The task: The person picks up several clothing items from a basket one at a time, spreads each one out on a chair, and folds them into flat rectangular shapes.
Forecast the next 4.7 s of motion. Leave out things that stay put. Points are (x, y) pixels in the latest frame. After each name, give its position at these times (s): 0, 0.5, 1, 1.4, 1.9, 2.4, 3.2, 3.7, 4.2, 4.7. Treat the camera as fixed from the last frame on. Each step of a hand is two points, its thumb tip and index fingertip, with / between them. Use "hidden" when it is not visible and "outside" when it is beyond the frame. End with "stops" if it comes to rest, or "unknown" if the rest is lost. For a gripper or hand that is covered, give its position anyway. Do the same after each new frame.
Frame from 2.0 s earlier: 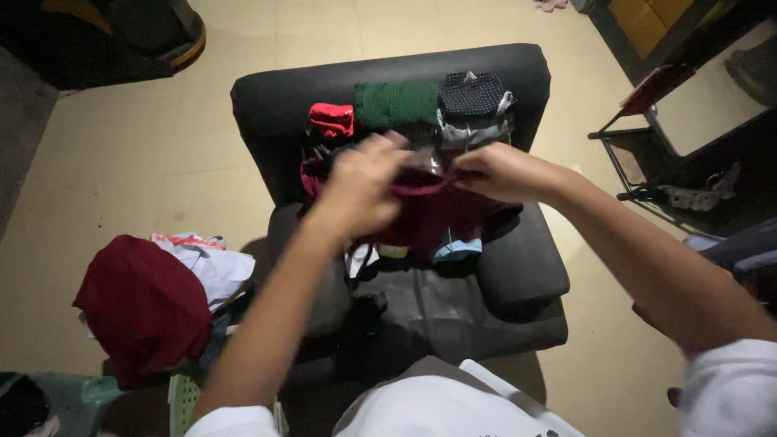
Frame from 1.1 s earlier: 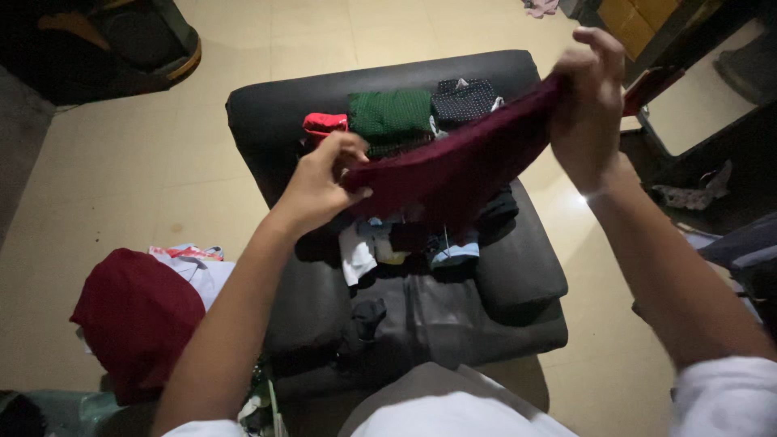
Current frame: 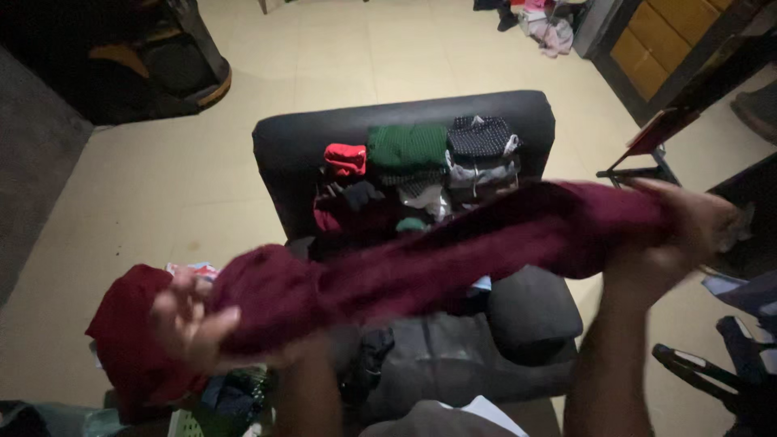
maroon ribbed top: (443, 261) (423, 247) (406, 242) (391, 268) (465, 252) (425, 219) (436, 262) (417, 286) (412, 291) (431, 265)
left hand: (231, 213)/(214, 207) (406, 185)/(393, 172) (391, 243)/(398, 225) (362, 249)/(377, 243) (464, 282)/(473, 250) (414, 236)/(420, 202) (363, 297)/(352, 285) (382, 289)/(412, 286) (380, 290)/(406, 282) (406, 287)/(407, 275)
right hand: (576, 215)/(582, 197) (443, 196)/(436, 157) (467, 199)/(462, 164) (470, 199)/(464, 193) (472, 270)/(439, 251) (449, 259)/(421, 262) (479, 240)/(448, 232) (435, 267)/(412, 270) (445, 273)/(421, 275) (451, 270)/(448, 258)

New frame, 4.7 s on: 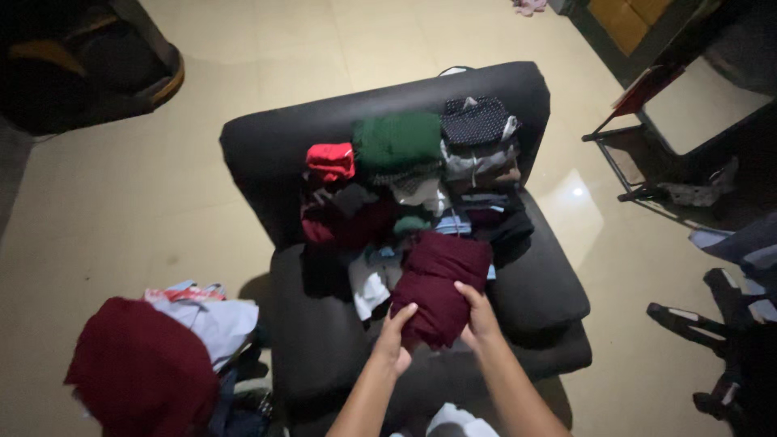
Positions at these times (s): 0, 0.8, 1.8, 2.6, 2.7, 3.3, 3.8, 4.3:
maroon ribbed top: (439, 286) (466, 117) (480, 124) stops
black garment with pale trim: (376, 362) (376, 362) (376, 362) (395, 355) (397, 359) (453, 331) (492, 336) (465, 303)
left hand: (412, 307)/(410, 290) (456, 170)/(456, 142) (396, 351)/(380, 351) (399, 366)/(395, 368) (384, 358)/(384, 364) (343, 332)/(343, 326) (444, 328)/(443, 313) (406, 321)/(406, 304)
right hand: (459, 285)/(452, 268) (475, 143)/(490, 143) (420, 328)/(414, 308) (390, 366)/(388, 351) (406, 345)/(403, 337) (551, 270)/(547, 259) (520, 316)/(505, 283) (548, 296)/(520, 259)

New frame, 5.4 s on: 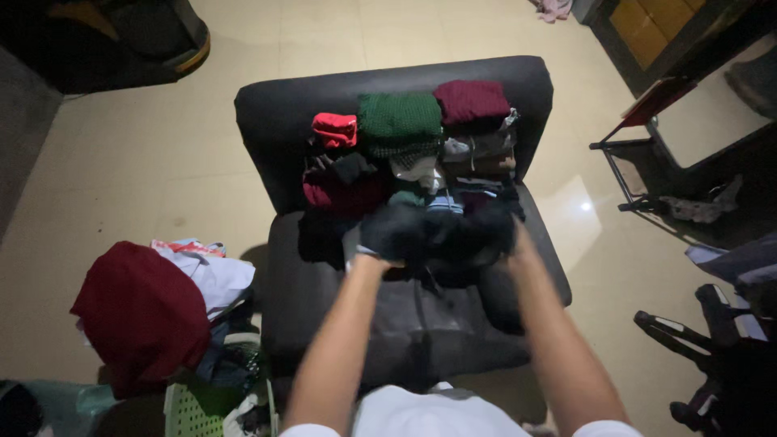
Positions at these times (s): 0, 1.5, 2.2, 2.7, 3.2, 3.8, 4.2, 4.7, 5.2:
black garment with pale trim: (437, 237) (411, 266) (417, 267) (433, 201) (430, 243) (403, 207) (436, 244) (416, 243) (427, 301)
left hand: (416, 219)/(437, 214) (320, 234)/(318, 229) (312, 235)/(307, 230) (269, 201)/(257, 183) (369, 129)/(397, 115) (373, 147)/(365, 138) (357, 231)/(357, 212) (339, 194)/(382, 197) (397, 313)/(393, 298)
right hand: (504, 216)/(498, 217) (531, 169)/(524, 170) (550, 170)/(545, 174) (593, 152)/(596, 139) (440, 108)/(434, 85) (423, 241)/(428, 227) (484, 194)/(478, 168) (482, 219)/(471, 204) (461, 296)/(455, 280)

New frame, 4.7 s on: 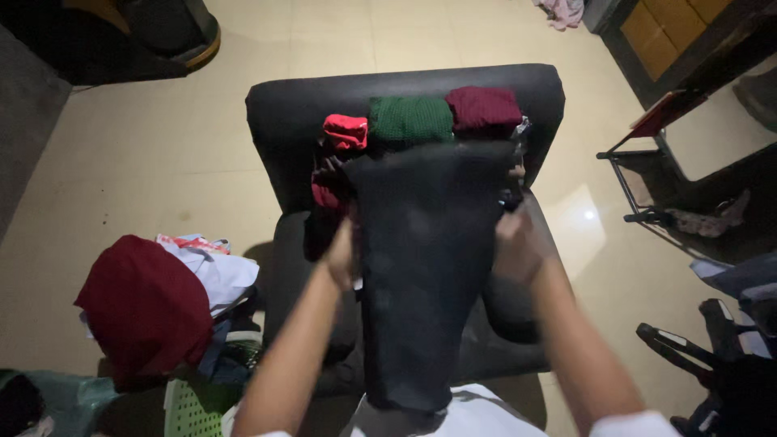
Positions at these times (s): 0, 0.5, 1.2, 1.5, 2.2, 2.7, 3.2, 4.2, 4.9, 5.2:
black garment with pale trim: (425, 255) (431, 312) (421, 305) (366, 300) (424, 280) (426, 182) (420, 106) (425, 112) stops
dark red shirt: (144, 303) (144, 303) (144, 303) (144, 303) (144, 303) (144, 303) (144, 303) (144, 303) (186, 315) (177, 310)
left hand: (350, 202)/(392, 206) (400, 322)/(396, 306) (387, 322)/(377, 301) (350, 284)/(378, 283) (408, 260)/(395, 245) (410, 202)/(397, 193) (411, 130)/(397, 107) (316, 307)/(290, 309) (215, 372)/(204, 378) (221, 381)/(232, 384)
right hand: (492, 234)/(481, 218) (465, 309)/(460, 292) (442, 261)/(445, 222) (429, 227)/(439, 202) (443, 262)/(418, 276) (449, 198)/(448, 189) (434, 118)/(440, 98) (329, 265)/(324, 244) (215, 323)/(213, 323) (201, 314)/(205, 312)

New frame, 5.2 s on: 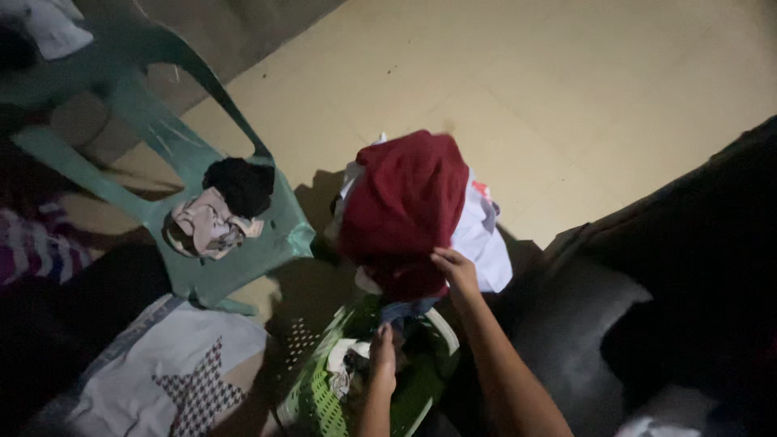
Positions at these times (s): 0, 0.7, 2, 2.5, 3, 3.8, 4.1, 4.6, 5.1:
dark red shirt: (404, 209) outside outside outside outside outside outside outside outside
left hand: (387, 324)/(387, 326) outside/(663, 419) unknown
right hand: (435, 256)/(435, 252) outside outside unknown

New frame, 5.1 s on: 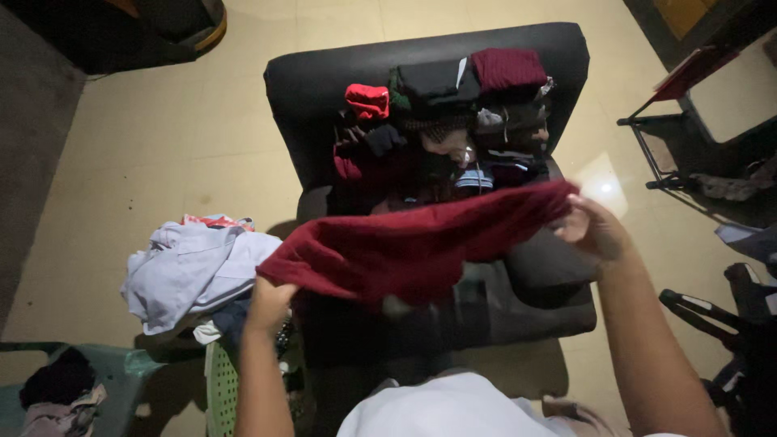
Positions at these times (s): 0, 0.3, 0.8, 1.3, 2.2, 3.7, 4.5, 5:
dark red shirt: (413, 249) (425, 265) (428, 254) (434, 281) (407, 257) (424, 271) (391, 246) (418, 285)
left hand: (300, 280)/(302, 257) (300, 264)/(293, 265) (295, 238)/(295, 240) (443, 289)/(428, 247) (323, 232)/(324, 210) (348, 227)/(333, 204) (388, 246)/(415, 230) (368, 214)/(392, 203)
right hand: (570, 192)/(553, 186) (567, 198)/(577, 169) (567, 198)/(565, 202) (443, 280)/(431, 254) (490, 234)/(498, 235) (448, 241)/(441, 208) (409, 274)/(425, 215) (436, 270)/(410, 224)

